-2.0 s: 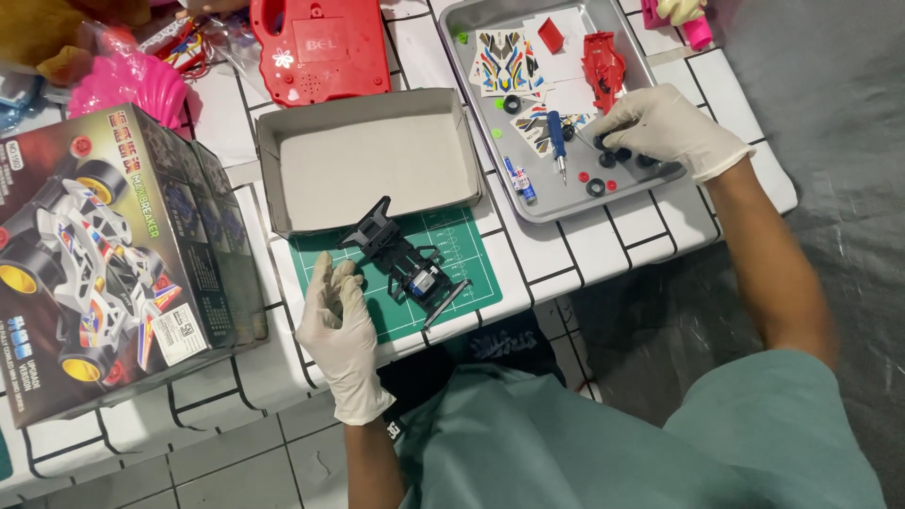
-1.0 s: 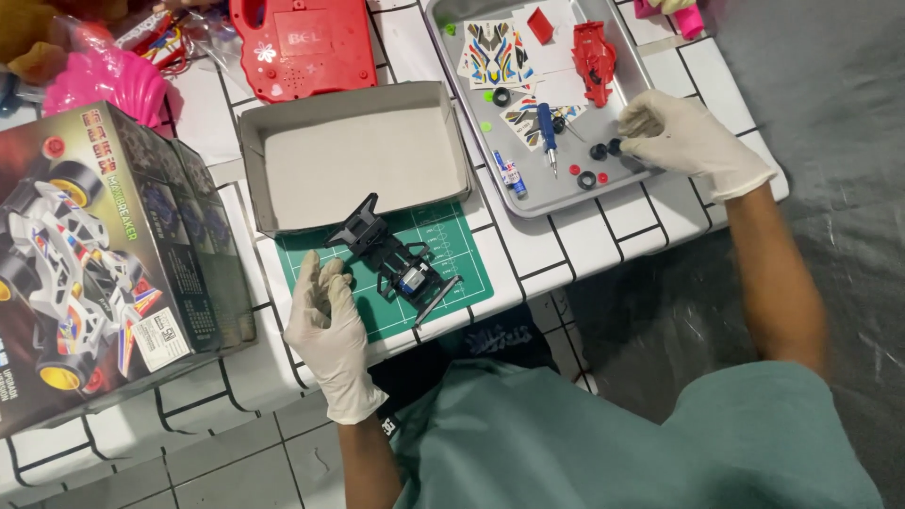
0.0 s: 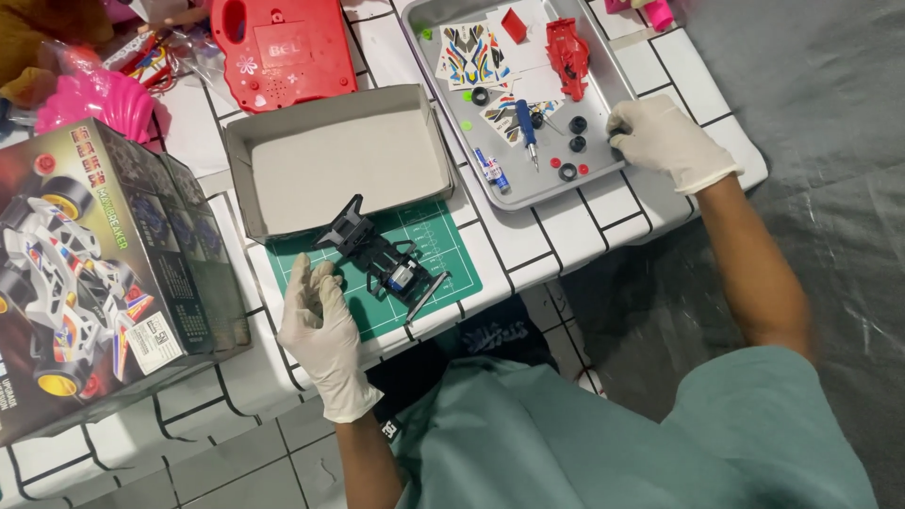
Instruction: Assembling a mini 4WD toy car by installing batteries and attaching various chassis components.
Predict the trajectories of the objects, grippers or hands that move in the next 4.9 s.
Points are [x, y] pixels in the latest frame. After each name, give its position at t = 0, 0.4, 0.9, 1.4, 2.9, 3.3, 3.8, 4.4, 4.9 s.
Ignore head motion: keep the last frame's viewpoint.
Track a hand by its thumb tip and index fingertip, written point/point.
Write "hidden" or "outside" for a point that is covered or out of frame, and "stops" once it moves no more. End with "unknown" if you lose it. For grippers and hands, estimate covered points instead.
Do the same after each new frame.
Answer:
right hand: [618, 139]/[613, 136] [622, 125]/[609, 105] [616, 134]/[605, 119] [616, 133]/[604, 108] [588, 147]/[581, 124] [574, 100]/[568, 98] [546, 123]/[564, 129] [563, 131]/[564, 133] [554, 114]/[551, 116]

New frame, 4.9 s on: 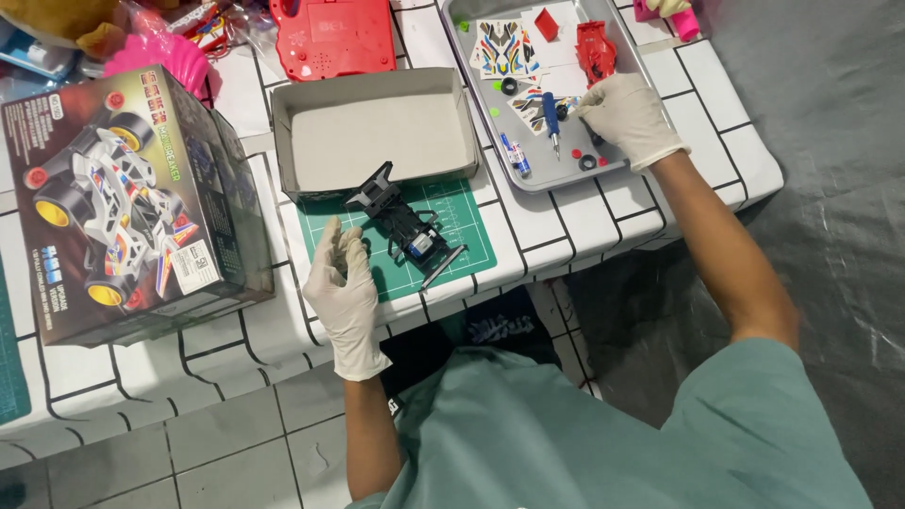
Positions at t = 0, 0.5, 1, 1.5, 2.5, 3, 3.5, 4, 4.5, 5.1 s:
black toy wheel: hidden hidden [568, 116] [454, 196] [459, 205] [457, 227] [458, 235] [498, 183] [524, 183] [532, 184]
thin metal axle: hidden hidden hidden hidden [454, 230] [453, 241] [468, 216] [481, 195] [493, 188] [496, 183]
left hand: [355, 243]/[331, 219] [357, 241]/[334, 218] [374, 238]/[365, 215] [411, 213]/[401, 202] [451, 242]/[468, 246] [448, 248]/[462, 252] [447, 254]/[465, 260] [389, 254]/[414, 214] [423, 282]/[423, 219] [435, 250]/[411, 214]
right hand: [580, 110]/[577, 112] [606, 110]/[605, 121] [546, 133]/[538, 125] [450, 206]/[424, 200] [454, 208]/[451, 193] [444, 235]/[444, 213] [449, 242]/[450, 220] [489, 188]/[498, 166] [510, 192]/[520, 164] [518, 190]/[529, 167]

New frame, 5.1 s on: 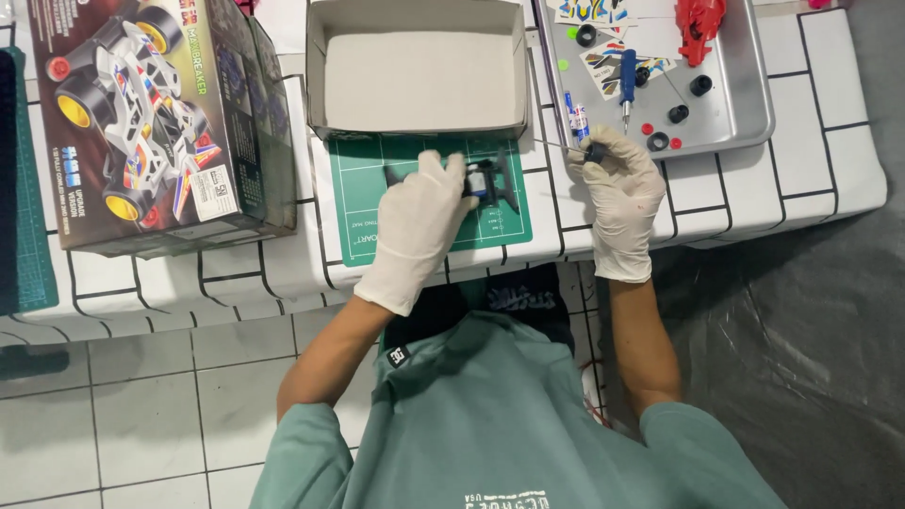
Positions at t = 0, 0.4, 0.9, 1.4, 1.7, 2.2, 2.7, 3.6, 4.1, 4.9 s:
black toy wheel: [595, 151] [548, 219] [533, 232] [534, 226] [534, 227] [504, 211] [503, 206] [498, 213] [498, 210] [492, 216]
thin metal axle: [554, 144] [523, 196] [506, 207] [508, 205] [507, 206] [488, 190] stops
small green gear: [573, 33] [573, 33] [573, 33] [573, 33] [573, 33] [573, 33] [573, 33] [573, 33] [583, 37] [597, 42]
left hand: [472, 207]/[453, 164] [484, 231]/[449, 162] [484, 223]/[450, 162] [484, 220]/[452, 163] [484, 220]/[452, 165] [485, 218]/[446, 159] [484, 213]/[445, 159] [471, 229]/[444, 169] [513, 216]/[468, 163] [515, 213]/[456, 166]
right hand: [578, 156]/[596, 131] [523, 228]/[538, 201] [516, 230]/[522, 218] [520, 223]/[525, 217] [522, 222]/[526, 217] [497, 212]/[503, 194] [490, 210]/[500, 191] [603, 152]/[601, 130] [583, 20]/[582, 10] [599, 44]/[596, 36]

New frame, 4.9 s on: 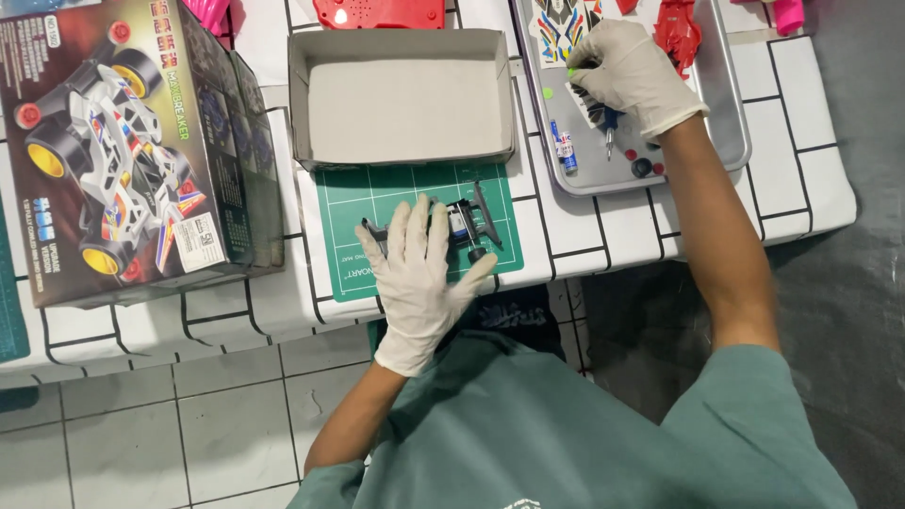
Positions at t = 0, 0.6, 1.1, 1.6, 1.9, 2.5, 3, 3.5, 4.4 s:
small green gear: [573, 73] [560, 68] [456, 205] [457, 209] [455, 207] stops
left hand: [499, 250]/[439, 206] [487, 241]/[444, 206] [477, 247]/[446, 208] [485, 262]/[470, 253] [486, 265]/[472, 255] [483, 260]/[466, 252] [449, 248]/[442, 211] [462, 250]/[450, 196] [461, 266]/[449, 195]
right hand: [575, 76]/[572, 68] [568, 67]/[557, 63] [457, 203]/[441, 184] [455, 208]/[437, 187] [464, 205]/[445, 195] [460, 184]/[444, 178] [475, 267]/[468, 249] [477, 258]/[472, 249] [477, 255]/[481, 242]

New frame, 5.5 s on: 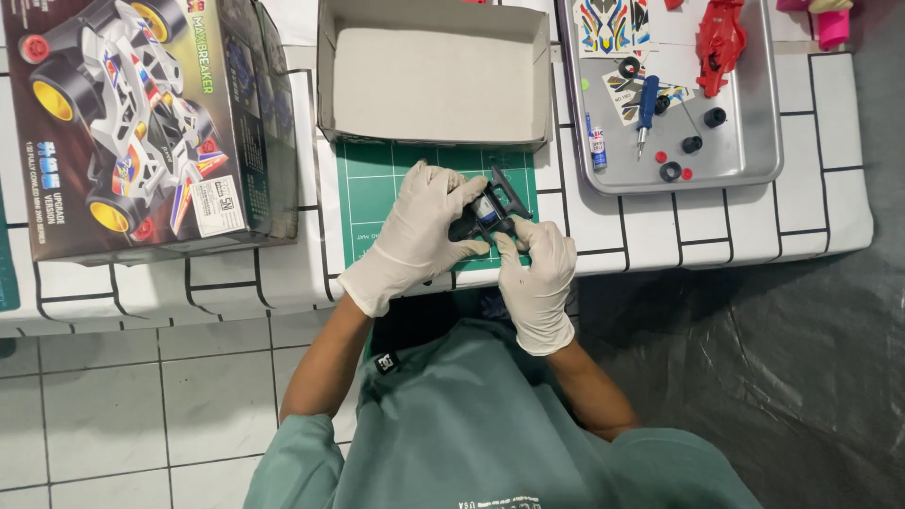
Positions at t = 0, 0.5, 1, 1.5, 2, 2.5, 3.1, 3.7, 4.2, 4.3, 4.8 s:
black toy car chassis: [462, 219] [461, 216] [464, 212] [453, 203] [458, 198] [457, 208] [455, 217] [456, 215] [455, 215] [454, 216] [454, 199]
black toy wheel: [506, 229] [503, 225] [505, 230] [484, 232] [487, 230] [483, 245] [481, 249] [484, 247] [482, 247] [481, 247] [481, 236]
black toy wheel: [714, 117] [714, 117] [714, 117] [714, 117] [722, 114] [745, 95] [617, 138] [494, 181] [494, 185] [493, 186] [497, 173]
small green gear: hidden [483, 185] [495, 189] [491, 191] [495, 189] [497, 201] [492, 205] [492, 203] [490, 203] [489, 203] [490, 190]
left hand: [482, 257]/[484, 184] [474, 254]/[455, 186] [502, 256]/[464, 175] [486, 245]/[468, 173] [506, 238]/[469, 165] [498, 249]/[477, 178] [499, 250]/[490, 181] [501, 249]/[488, 184] [502, 251]/[477, 174] [502, 255]/[476, 174] [467, 240]/[440, 152]
right hand: [494, 234]/[510, 227] [604, 205]/[603, 198] [742, 139]/[735, 130] [713, 142]/[706, 137] [734, 126]/[734, 95] [742, 102]/[747, 73] [505, 164]/[512, 137] [493, 186]/[491, 167] [491, 189]/[490, 175] [489, 191]/[488, 173] [483, 242]/[491, 164]

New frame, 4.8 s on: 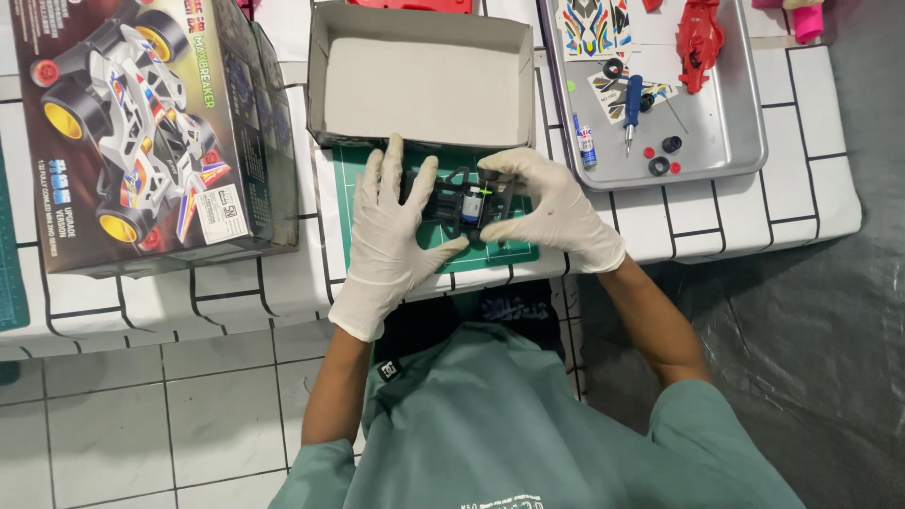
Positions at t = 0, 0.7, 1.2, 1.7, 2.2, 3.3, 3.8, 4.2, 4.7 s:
black toy wheel: [477, 236] [486, 231] [492, 224] [494, 221] stops
black toy wheel: [670, 144] [670, 144] [670, 144] [670, 144] [670, 144] hidden [747, 113] [720, 109] [703, 123]
black ring-shaped toy wheel: [658, 165] [658, 165] [658, 165] [658, 165] hidden [682, 162] [737, 146] stops
left hand: [463, 241]/[433, 157] [461, 236]/[436, 173] [448, 218]/[432, 170] stops
right hand: [479, 241]/[483, 166] [470, 227]/[469, 151] [481, 221]/[470, 152] [482, 230]/[473, 146] [553, 172]/[560, 136] [661, 140]/[655, 137] [753, 130]/[742, 108] [719, 120]/[713, 101] [699, 143]/[690, 124]

